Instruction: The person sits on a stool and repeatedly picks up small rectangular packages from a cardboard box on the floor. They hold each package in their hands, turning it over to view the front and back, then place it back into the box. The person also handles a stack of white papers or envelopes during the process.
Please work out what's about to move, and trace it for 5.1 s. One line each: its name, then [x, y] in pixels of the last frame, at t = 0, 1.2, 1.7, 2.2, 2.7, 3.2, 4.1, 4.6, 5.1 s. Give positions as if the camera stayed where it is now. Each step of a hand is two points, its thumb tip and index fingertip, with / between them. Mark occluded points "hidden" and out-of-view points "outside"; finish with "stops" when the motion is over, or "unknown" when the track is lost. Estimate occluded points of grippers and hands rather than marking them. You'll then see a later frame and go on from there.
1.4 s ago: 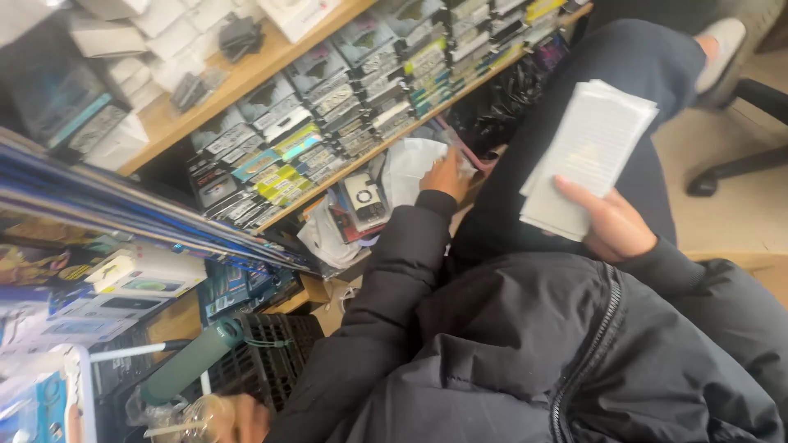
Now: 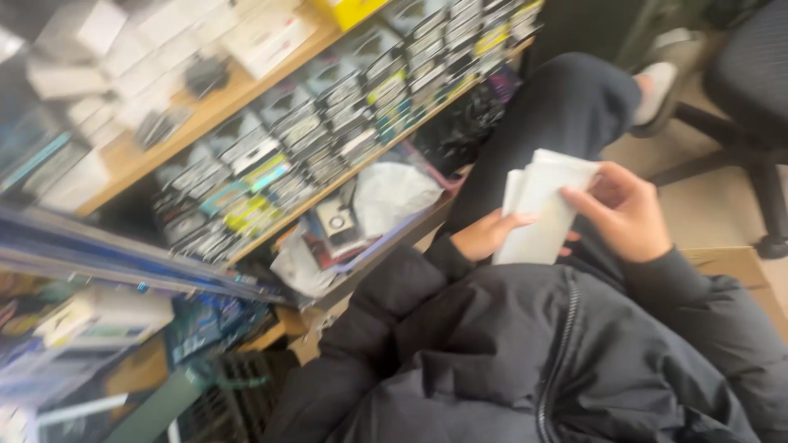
stack of white sleeves: [539, 215] [528, 225] [530, 217] [539, 223] [543, 224] [537, 207] [538, 214] [534, 219] [524, 223]
black screen protector with gold print: hidden hidden hidden hidden [622, 149] [625, 158] [580, 171] [581, 175] [572, 170]
white translucent sleeve: [545, 213] [549, 224] [603, 180] [560, 210] [567, 207] [549, 185] [547, 193] [545, 194] [536, 188]
left hand: [541, 221]/[562, 222] [554, 219]/[557, 211] [535, 199]/[529, 155] [556, 234]/[553, 215] [558, 224]/[536, 234] [544, 194]/[533, 216] [538, 191]/[526, 220] [533, 192]/[524, 222] [528, 189]/[526, 217]
right hand: [568, 192]/[570, 176] [585, 187]/[586, 185] [669, 150]/[672, 147] [596, 172]/[603, 164] [614, 149]/[622, 151] [661, 148]/[684, 140] [594, 173]/[607, 125] [595, 171]/[623, 116] [588, 176]/[599, 126]

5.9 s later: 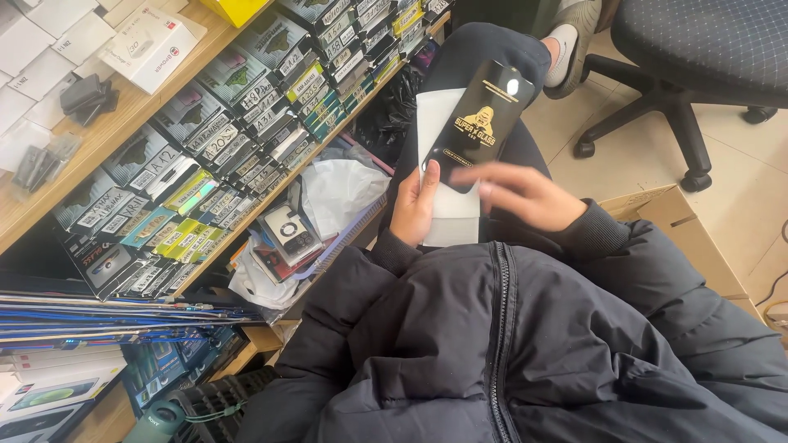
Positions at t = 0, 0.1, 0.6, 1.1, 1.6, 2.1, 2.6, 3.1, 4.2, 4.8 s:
black screen protector with gold print: [479, 127] [482, 129] [484, 132] [497, 141] [498, 142] [496, 142] [488, 136] [482, 135] [484, 139] [488, 142]
white translucent sleeve: [447, 154] [449, 157] [451, 158] [460, 162] [462, 164] [459, 162] [452, 157] [446, 156] [450, 157] [457, 161]
left hand: [425, 166]/[445, 179] [427, 170]/[445, 182] [428, 173]/[447, 184] [443, 170]/[451, 196] [444, 163]/[452, 192] [440, 167]/[454, 190] [427, 171]/[447, 184] [423, 171]/[445, 180] [423, 171]/[444, 174] [439, 169]/[443, 193]
right hand: [481, 187]/[456, 173] [503, 158]/[488, 125] [493, 168]/[475, 139] [479, 187]/[458, 154] [476, 185]/[458, 153] [478, 184]/[459, 156] [477, 187]/[456, 162] [471, 210]/[448, 180] [495, 158]/[498, 107] [509, 142]/[527, 88]

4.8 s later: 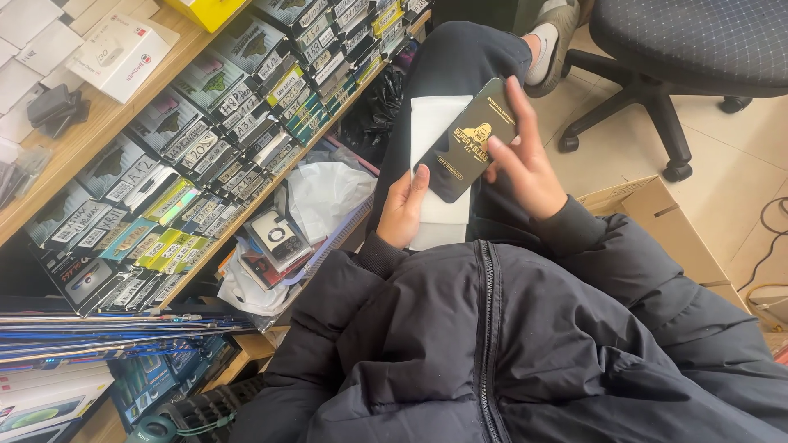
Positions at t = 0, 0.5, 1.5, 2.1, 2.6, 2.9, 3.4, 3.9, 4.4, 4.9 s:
left hand: [422, 169]/[427, 192] [418, 166]/[434, 188] [415, 170]/[422, 188] [402, 169]/[428, 169] [408, 172]/[430, 175] [411, 167]/[437, 175] [417, 164]/[444, 177] [405, 173]/[429, 176] [401, 172]/[425, 170] [414, 170]/[440, 168]
right hand: [490, 140]/[505, 84] [486, 143]/[495, 89] [484, 146]/[491, 93] [477, 152]/[464, 130] [490, 144]/[499, 91] [457, 188]/[434, 158] [453, 194]/[430, 163] [453, 190]/[427, 172] [451, 200]/[424, 184] [455, 193]/[430, 167]

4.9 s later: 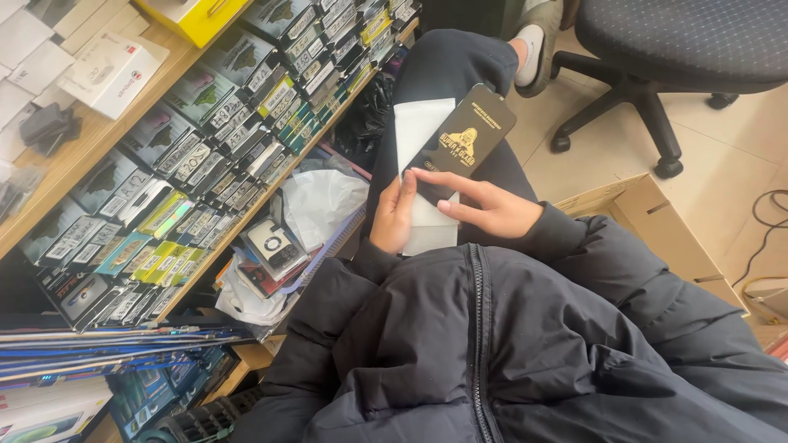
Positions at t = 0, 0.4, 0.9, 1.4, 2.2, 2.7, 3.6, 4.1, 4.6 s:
black screen protector with gold print: [459, 145] [458, 147] [456, 144] [447, 140] [445, 136] [452, 141] [457, 149] [456, 145] [448, 140]
left hand: [404, 174]/[430, 172] [403, 179]/[429, 178] [401, 181]/[424, 183] [393, 184]/[415, 183] [389, 176]/[413, 171] [394, 179]/[418, 178] [407, 173]/[435, 167] [402, 180]/[426, 176] [391, 172]/[419, 165]
right hand: [445, 196]/[420, 172] [456, 169]/[451, 121] [458, 166]/[447, 125] [457, 168]/[446, 126] [444, 190]/[414, 191] [444, 191]/[415, 176] [477, 146]/[475, 99] [480, 142]/[479, 94] [481, 141]/[481, 94]

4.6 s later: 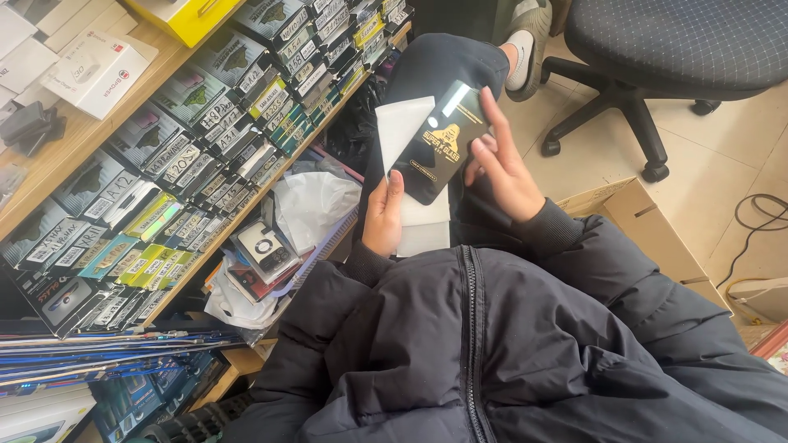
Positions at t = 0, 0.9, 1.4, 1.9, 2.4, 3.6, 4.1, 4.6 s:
black screen protector with gold print: [442, 143] [454, 150] [474, 159] [474, 181] [527, 115] [510, 132] [496, 142] [490, 143]
white translucent sleeve: [414, 161] [421, 166] [437, 179] [431, 202] [441, 208] [457, 213] stops
left hand: [386, 174]/[413, 167] [399, 178]/[424, 172] [425, 185]/[427, 209] [414, 182]/[425, 200] [436, 188]/[440, 189] [446, 194]/[447, 196] [444, 197]/[447, 193] [439, 195]/[441, 202]
right hand: [475, 145]/[475, 98] [444, 185]/[419, 165] [474, 149]/[477, 129] [464, 177]/[466, 184] [519, 121]/[514, 128] [527, 126]/[515, 135] [504, 131]/[510, 109] [487, 144]/[534, 77]

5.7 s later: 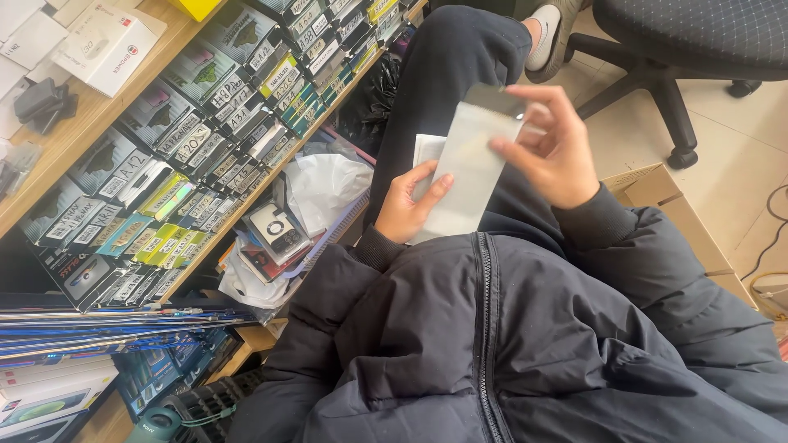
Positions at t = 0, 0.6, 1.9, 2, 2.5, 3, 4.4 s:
stack of white sleeves: [433, 191] [444, 187] stops
white translucent sleeve: [468, 170] [634, 116] hidden hidden hidden hidden hidden
left hand: [456, 177]/[461, 171] [449, 171]/[466, 171] [438, 172]/[457, 162] [440, 175]/[456, 162] [449, 182]/[446, 144] [458, 186]/[455, 174] [447, 179]/[447, 185]
right hand: [489, 150]/[507, 91] [671, 100]/[697, 91] [595, 264]/[597, 262] [611, 235]/[617, 237] [482, 141]/[484, 140] [498, 129]/[489, 124] [501, 125]/[499, 136]

